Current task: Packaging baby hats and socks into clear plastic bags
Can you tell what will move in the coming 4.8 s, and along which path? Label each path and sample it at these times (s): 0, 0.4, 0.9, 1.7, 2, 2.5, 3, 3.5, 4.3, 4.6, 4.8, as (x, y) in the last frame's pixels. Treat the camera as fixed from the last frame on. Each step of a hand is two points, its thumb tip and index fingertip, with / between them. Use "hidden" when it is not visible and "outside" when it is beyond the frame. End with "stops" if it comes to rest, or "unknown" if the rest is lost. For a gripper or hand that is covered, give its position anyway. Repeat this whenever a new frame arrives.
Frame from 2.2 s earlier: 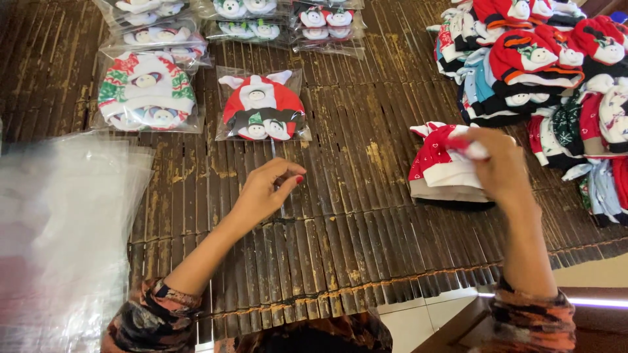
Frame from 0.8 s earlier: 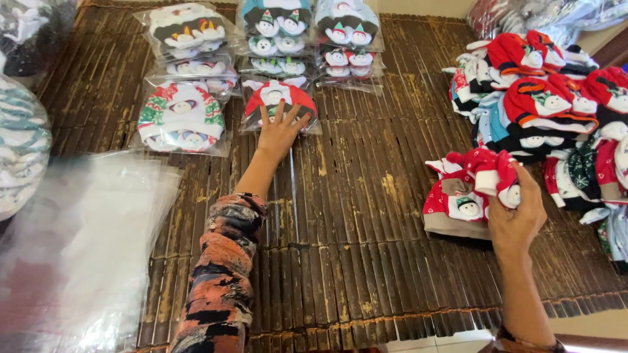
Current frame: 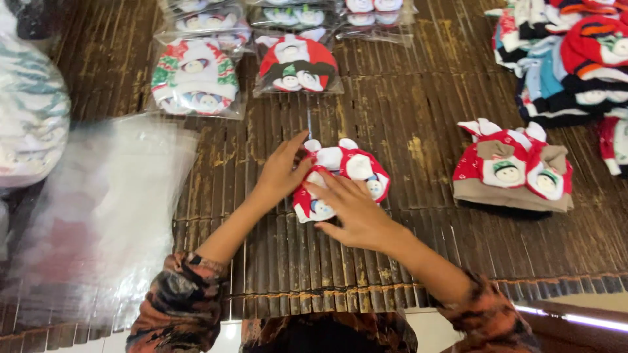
red baby sock with white cuff: (317, 199) (316, 207) (302, 197) (343, 170) (299, 204) (298, 222) (297, 219) (283, 222) (303, 230) stops
red baby sock with white cuff: (366, 174) (363, 178) (387, 171) (386, 173) (386, 175) (386, 175) (386, 175) (386, 175) (385, 168) (396, 167) (388, 173)
left hand: (311, 164)/(308, 134) (317, 190)/(310, 159) (305, 176)/(293, 152) (313, 202)/(311, 196) (319, 192)/(319, 187) (313, 201)/(314, 194) (304, 209)/(302, 204) (305, 208)/(302, 204) (327, 201)/(333, 192) (340, 194)/(343, 189) (345, 182)/(350, 178)
right hand: (317, 225)/(306, 184) (374, 177)/(378, 171) (402, 170)/(402, 161) (378, 155)/(375, 156) (325, 224)/(319, 211) (326, 238)/(314, 209) (326, 221)/(327, 211) (316, 222)/(316, 209) (397, 205)/(377, 176) (402, 173)/(399, 165) (411, 177)/(409, 172)

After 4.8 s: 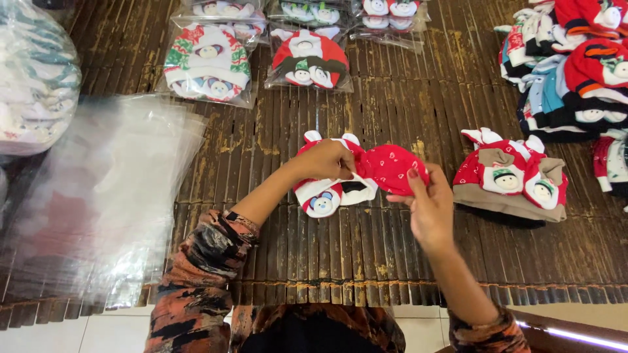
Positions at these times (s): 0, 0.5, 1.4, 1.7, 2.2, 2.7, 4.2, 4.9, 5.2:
red baby sock with white cuff: (321, 202) (321, 202) (321, 202) (321, 202) (335, 193) (324, 195) (331, 201) stops
red baby sock with white cuff: (392, 169) (355, 197) (367, 201) (367, 200) (367, 195) (367, 195) (358, 198) stops
clear plastic bag: hidden hidden hidden hidden hidden hidden hidden (117, 173) (229, 140)
left hand: (349, 175)/(353, 173) (355, 176)/(358, 171) (351, 188)/(359, 189) (344, 186)/(350, 185) (315, 204)/(317, 192) (312, 196)/(312, 191) (332, 213)/(338, 197) (110, 176)/(105, 173) (239, 140)/(233, 140)
right hand: (415, 173)/(413, 169) (353, 208)/(341, 192) (369, 207)/(368, 199) (377, 214)/(378, 197) (338, 208)/(339, 204) (335, 210)/(333, 207) (354, 203)/(358, 189) (376, 207)/(372, 195) (320, 212)/(325, 169)

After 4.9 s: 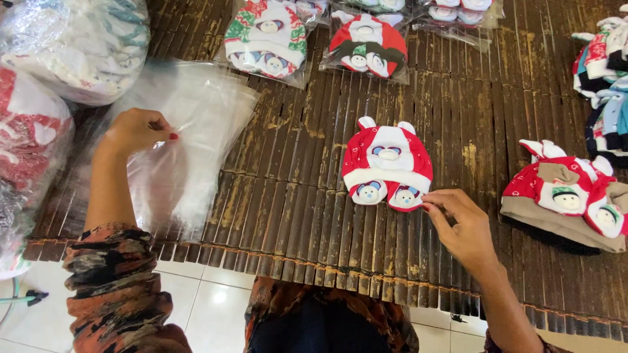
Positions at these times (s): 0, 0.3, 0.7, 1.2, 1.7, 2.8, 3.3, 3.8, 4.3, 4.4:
red baby hat with white brim: (387, 157) (387, 157) (387, 157) (387, 157) (387, 157) (409, 169) (475, 240) (433, 199) (432, 193) (432, 193)
red baby sock with white cuff: (368, 192) (368, 192) (368, 192) (368, 192) (368, 192) (384, 204) (456, 291) (427, 239) (420, 232) (420, 231)
red baby sock with white cuff: (405, 197) (409, 200) (409, 200) (409, 200) (409, 200) (426, 210) (496, 281) (459, 237) (458, 229) (458, 228)
clear plastic bag: (177, 137) (288, 120) (387, 94) (377, 126) (383, 115) (397, 87) (418, 145) (399, 136) (409, 118) (402, 121)
left hand: (170, 140)/(166, 136) (297, 120)/(291, 120) (400, 190)/(393, 125) (379, 173)/(388, 166) (356, 138)/(354, 140) (370, 125)/(370, 120) (414, 194)/(407, 192) (422, 172)/(433, 163) (406, 184)/(428, 164) (402, 181)/(419, 158)
right hand: (427, 210)/(425, 197) (371, 206)/(381, 162) (397, 169)/(398, 175) (409, 157)/(415, 180) (439, 162)/(442, 170) (418, 175)/(425, 160) (492, 238)/(509, 196) (447, 197)/(464, 162) (450, 190)/(452, 164) (458, 188)/(461, 164)

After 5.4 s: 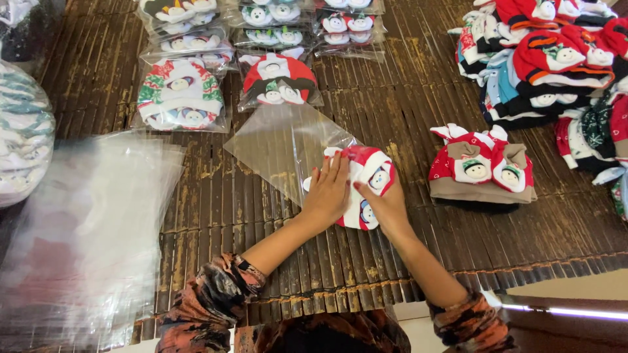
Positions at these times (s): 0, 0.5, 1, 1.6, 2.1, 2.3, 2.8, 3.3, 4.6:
red baby hat with white brim: (348, 181) (356, 178) (353, 185) (350, 171) (326, 165) (330, 177) (332, 186) (326, 160) (329, 157)
red baby sock with white cuff: (367, 214) (371, 216) (369, 222) (351, 210) (333, 199) (336, 213) (348, 223) (315, 197) (315, 187)
red baby sock with white cuff: (381, 178) (394, 186) (388, 189) (389, 182) (361, 175) (366, 182) (372, 197) (349, 190) (351, 184)
clear plastic bag: (299, 157) (313, 154) (308, 170) (334, 166) (339, 177) (342, 186) (349, 201) (332, 186) (334, 178)
left hand: (345, 186)/(344, 157) (365, 195)/(363, 166) (367, 197)/(354, 160) (376, 203)/(376, 173) (392, 229)/(397, 196) (387, 232)/(392, 206) (298, 209)/(280, 182) (281, 184)/(261, 153) (298, 203)/(282, 173)
right hand: (351, 186)/(373, 167) (367, 190)/(375, 176) (368, 197)/(371, 187) (371, 197)/(368, 186) (377, 202)/(366, 180) (376, 209)/(363, 179) (364, 218)/(373, 195) (346, 267)/(332, 237) (388, 194)/(384, 198)

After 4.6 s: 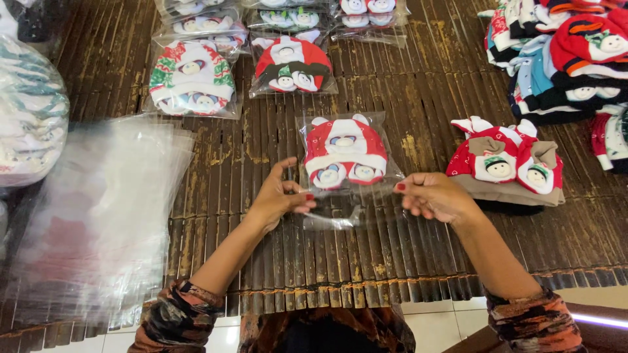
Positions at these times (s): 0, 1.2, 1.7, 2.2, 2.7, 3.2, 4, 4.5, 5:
red baby hat with white brim: (343, 145) (340, 142) (286, 37) (282, 36) (282, 32) (287, 38) stops
red baby sock with white cuff: (328, 176) (327, 177) (272, 68) (268, 64) (266, 56) (271, 60) stops
red baby sock with white cuff: (365, 173) (361, 171) (302, 62) (298, 62) (297, 55) (302, 58) stops
clear plastic bag: (347, 167) (342, 151) (287, 46) (284, 45) (283, 40) (288, 47) stops
red baby hat with tan brim: (505, 169) (505, 169) (505, 169) (505, 169) (505, 169) (481, 159) (509, 105) (328, 190) (330, 187)
red baby sock with tan cuff: (494, 160) (494, 160) (494, 160) (494, 160) (494, 160) (478, 155) (381, 177) (323, 189) (326, 194)
red baby sock with tan cuff: (537, 167) (537, 167) (537, 167) (537, 167) (537, 167) hidden hidden (352, 183) (355, 185)
left hand: (310, 191)/(294, 160) (314, 174)/(292, 143) (260, 69)/(256, 58) (266, 66)/(243, 47) (271, 58)/(246, 46) (272, 50)/(258, 19) (319, 159)/(323, 146) (307, 170)/(306, 168) (317, 199)/(312, 181)
right hand: (404, 185)/(399, 189) (387, 164)/(391, 148) (332, 61)/(331, 40) (320, 65)/(329, 51) (323, 63)/(333, 55) (454, 175)/(461, 132) (534, 106)/(545, 83) (352, 173)/(337, 165) (357, 182)/(357, 171)

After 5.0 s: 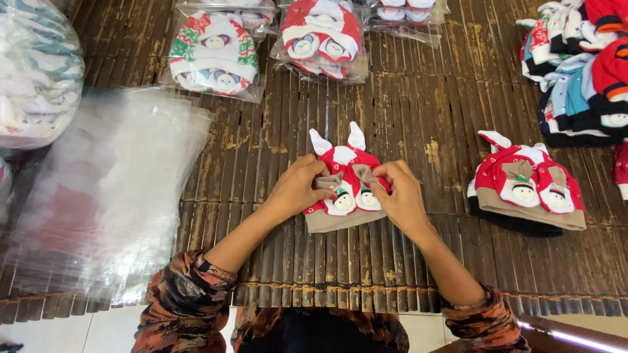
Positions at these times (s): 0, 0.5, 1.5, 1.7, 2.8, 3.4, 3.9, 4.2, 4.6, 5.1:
red baby hat with tan brim: (345, 191) (345, 191) (350, 183) (355, 177) (350, 179) (350, 174) (348, 178) (350, 176) (346, 183) (345, 178)
red baby sock with tan cuff: (337, 192) (334, 180) (406, 168) (344, 210) (337, 218) (335, 221) (331, 226) (335, 222) (335, 223) (340, 224)
red baby sock with tan cuff: (368, 187) (405, 168) (405, 167) (405, 167) (405, 167) (405, 167) (405, 167) (405, 167) (404, 168) (423, 172)
left hand: (329, 197)/(326, 179) (331, 179)/(334, 157) (334, 196)/(333, 196) (337, 186)/(339, 184) (321, 218)/(333, 201) (320, 219)/(327, 203) (317, 219)/(327, 202) (311, 223)/(316, 218) (311, 229)/(309, 228) (359, 196)/(364, 191)
right hand: (372, 185)/(374, 174) (402, 168)/(416, 152) (412, 173)/(415, 165) (346, 227)/(339, 217) (347, 229)/(347, 224) (345, 216)/(346, 206) (340, 227)/(341, 223) (346, 219)/(347, 215) (411, 195)/(401, 180) (439, 167)/(433, 167)

